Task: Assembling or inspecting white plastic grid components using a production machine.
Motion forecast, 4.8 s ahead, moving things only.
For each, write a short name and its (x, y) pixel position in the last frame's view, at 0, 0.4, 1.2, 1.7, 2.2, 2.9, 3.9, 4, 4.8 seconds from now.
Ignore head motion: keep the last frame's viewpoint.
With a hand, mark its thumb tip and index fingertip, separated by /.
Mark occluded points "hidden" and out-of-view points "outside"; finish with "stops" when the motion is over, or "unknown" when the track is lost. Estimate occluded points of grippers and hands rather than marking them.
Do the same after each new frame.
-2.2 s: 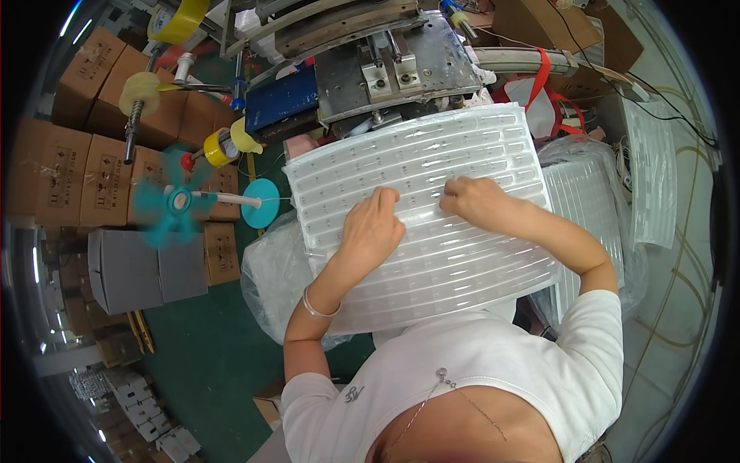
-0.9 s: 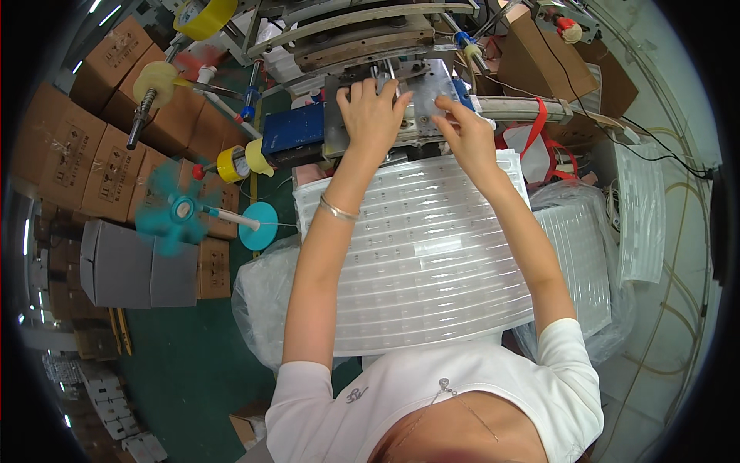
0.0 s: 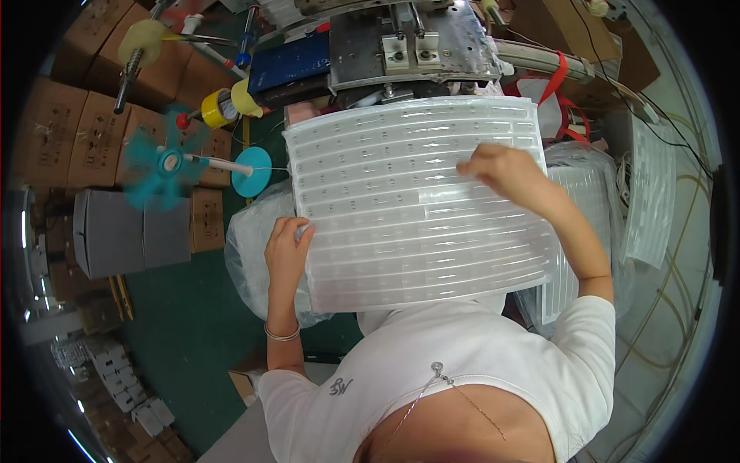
small translucent plastic cap: (303, 231) (314, 198) hidden hidden hidden hidden hidden hidden hidden
small translucent plastic cap: (402, 20) (402, 20) (372, 15) (436, 149) (439, 191) hidden hidden hidden hidden
small translucent plastic cap: hidden hidden (453, 57) (408, 10) (407, 18) (407, 18) (451, 167) (467, 184) hidden
small translucent plastic cap: hidden hidden hidden hidden hidden (472, 105) outside (434, 7) (434, 7)
left hand: (311, 231)/(303, 222) (325, 194)/(324, 183) (396, 35)/(377, 20) (434, 162)/(436, 134) (423, 203)/(434, 193) (387, 158)/(394, 146) (446, 181)/(453, 160) (452, 196)/(461, 178) (471, 195)/(482, 186)
right hand: (482, 172)/(465, 165) (487, 196)/(476, 190) (451, 68)/(449, 50) (407, 21)/(412, 7) (497, 188)/(487, 184) (452, 121)/(451, 116) (401, 23)/(402, 12) (414, 28)/(417, 10) (506, 147)/(505, 133)

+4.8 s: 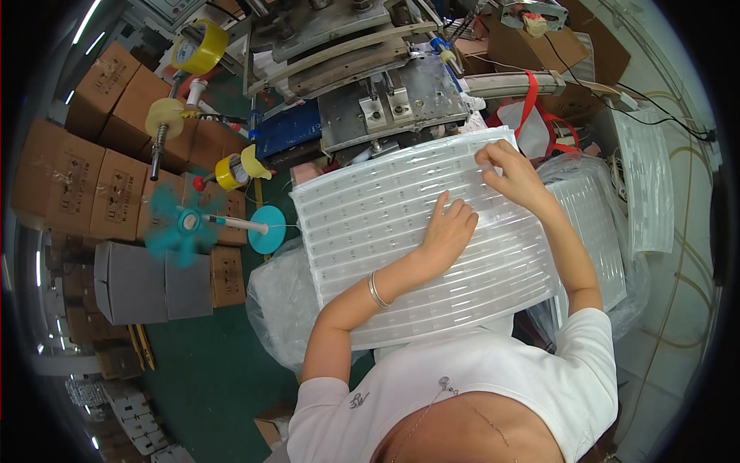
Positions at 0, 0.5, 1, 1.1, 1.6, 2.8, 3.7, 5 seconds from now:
small translucent plastic cap: (379, 86) (379, 86) (365, 81) (372, 125) (375, 182) hidden hidden hidden
small translucent plastic cap: hidden (421, 133) (393, 80) (377, 67) (377, 75) (377, 75) (288, 183) (407, 206)
small translucent plastic cap: hidden hidden hidden hidden hidden (426, 104) (368, 86) (368, 86)
left hand: (464, 228)/(473, 218) (414, 196)/(413, 172) (380, 102)/(370, 86) (385, 136)/(378, 120) (388, 188)/(386, 176) (366, 109)/(348, 94) (274, 180)/(280, 167) (416, 214)/(414, 199)
right hand: (486, 177)/(484, 164) (428, 148)/(419, 133) (394, 93)/(396, 75) (378, 83)/(379, 69) (491, 120)/(487, 110) (432, 117)/(429, 100) (354, 238)/(346, 225) (455, 157)/(452, 142)

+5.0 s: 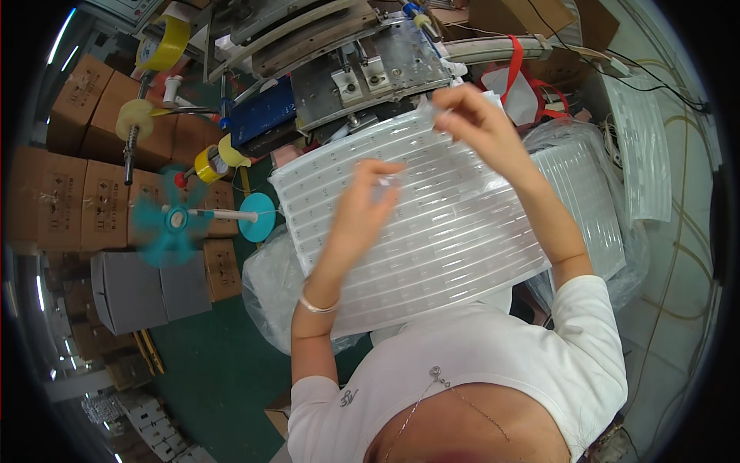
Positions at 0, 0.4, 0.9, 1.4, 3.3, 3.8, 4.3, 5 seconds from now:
small translucent plastic cap: (351, 57) (351, 57) (351, 57) (366, 115) (330, 260) hidden hidden hidden
small translucent plastic cap: (428, 111) (505, 84) (459, 76) (346, 46) stops
left hand: (399, 192)/(395, 176) (478, 192)/(486, 177) (375, 112)/(356, 88) (382, 127)/(369, 109) (352, 255)/(348, 241) (328, 275)/(323, 266) (320, 287)/(315, 273) (366, 70)/(350, 52)
right hand: (434, 128)/(431, 113) (511, 97)/(507, 85) (466, 81)/(459, 72) (348, 58)/(345, 45) unknown

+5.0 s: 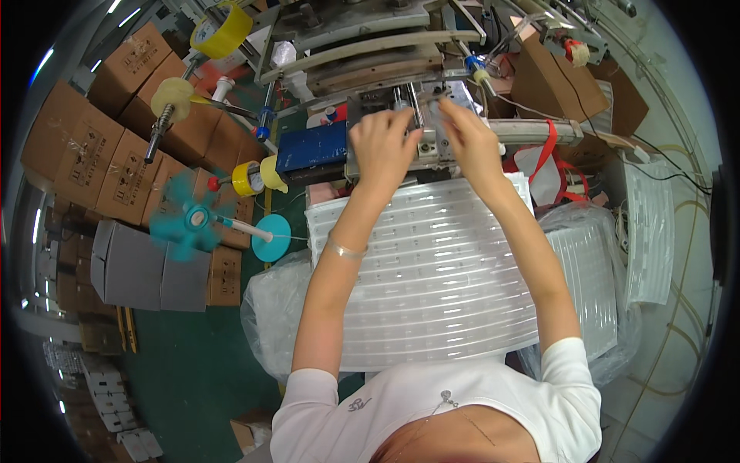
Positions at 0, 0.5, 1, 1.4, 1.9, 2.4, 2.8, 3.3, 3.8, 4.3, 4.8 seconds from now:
small translucent plastic cap: (404, 110) (339, 289) hidden hidden hidden hidden hidden hidden hidden hidden hidden
small translucent plastic cap: (436, 112) (400, 118) (400, 118) (400, 118) (400, 118) (383, 142) (365, 287) hidden hidden hidden hidden
small translucent plastic cap: hidden hidden hidden hidden (426, 192) (405, 111) (404, 114) (404, 114) (404, 114) (376, 110) (376, 201)
small translucent plastic cap: hidden hidden hidden hidden hidden hidden hidden hidden (472, 148) (444, 148) (405, 101)
left hand: (419, 133)/(409, 113) (333, 291)/(332, 284) (333, 291)/(339, 276) (328, 267)/(336, 254) (349, 231)/(348, 210) (389, 155)/(385, 138) (359, 291)/(363, 281) (376, 295)/(379, 280) (361, 284)/(368, 268) (398, 132)/(385, 111) (382, 209)/(376, 192)
right hand: (446, 124)/(444, 101) (394, 188)/(390, 173) (377, 298)/(375, 295) (381, 297)/(376, 292) (427, 205)/(421, 194) (412, 116)/(412, 100) (419, 180)/(414, 155) (411, 267)/(404, 256) (482, 157)/(478, 142) (445, 160)/(444, 139) (402, 111)/(403, 95)

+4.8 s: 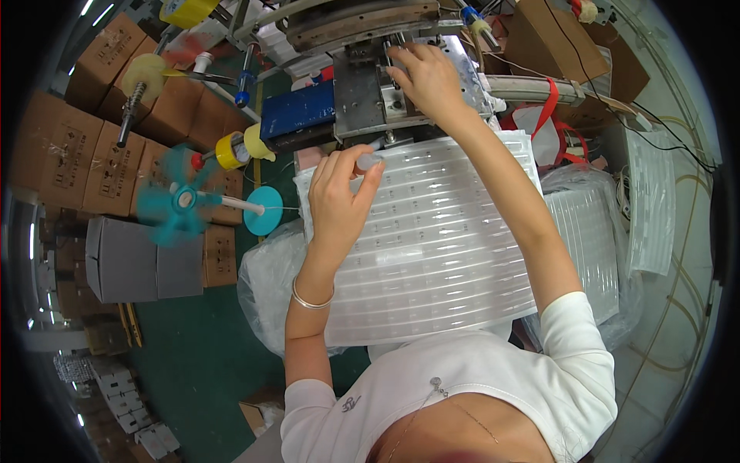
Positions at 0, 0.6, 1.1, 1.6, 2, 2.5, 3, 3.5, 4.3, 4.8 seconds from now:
small translucent plastic cap: (368, 162) (388, 238) (351, 211) hidden hidden hidden hidden hidden hidden hidden
small translucent plastic cap: (394, 57) (400, 67) (400, 67) (400, 67) (363, 99) (394, 249) hidden hidden hidden hidden
small translucent plastic cap: hidden hidden (421, 173) (421, 131) (393, 65) (397, 71) (397, 71) (397, 71) (377, 112) (391, 168)
small translucent plastic cap: hidden hidden hidden hidden hidden hidden hidden (449, 124) (396, 62) (400, 67)
left hand: (375, 171)/(367, 153) (395, 245)/(391, 227) (349, 217)/(355, 207) (346, 138)/(349, 115) (371, 113)/(366, 92) (384, 263)/(386, 248) (417, 257)/(421, 246) (394, 241)/(404, 210) (385, 123)/(377, 105) (410, 177)/(396, 164)
right hand: (391, 68)/(391, 51) (437, 256)/(424, 252) (417, 186)/(417, 175) (430, 145)/(424, 126) (397, 79)/(394, 64) (428, 155)/(417, 131) (454, 226)/(447, 217) (453, 135)/(446, 117) (397, 73)/(397, 61) (450, 114)/(449, 85)

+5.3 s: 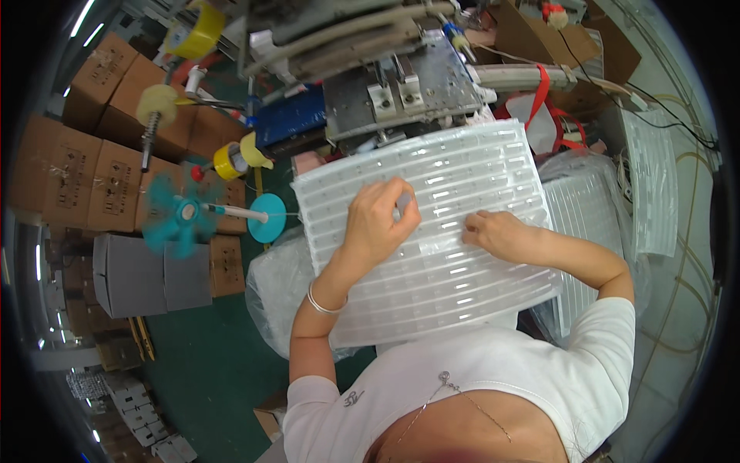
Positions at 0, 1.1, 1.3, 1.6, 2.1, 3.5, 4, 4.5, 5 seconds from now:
small translucent plastic cap: (390, 72) (350, 67) (380, 79) (435, 213) (439, 242) hidden hidden hidden hidden
small translucent plastic cap: hidden (436, 94) (402, 71) (385, 61) (380, 64) (355, 68) (430, 210) (448, 242) (420, 227)
small translucent plastic cap: hidden hidden hidden hidden hidden (444, 86) (382, 57) (390, 69) (390, 69)
left hand: (410, 204)/(406, 200) (379, 90)/(364, 73) (390, 93)/(383, 76) (428, 222)/(432, 202) (420, 257)/(431, 246) (376, 82)/(367, 64) (434, 222)/(438, 198) (452, 257)/(451, 234) (424, 232)/(433, 227)
right hand: (481, 243)/(469, 239) (439, 106)/(431, 88) (406, 81)/(406, 64) (387, 72)/(385, 61) (460, 196)/(448, 182) (450, 109)/(439, 87) (389, 75)/(387, 57) (514, 194)/(501, 180) (488, 175)/(486, 160)

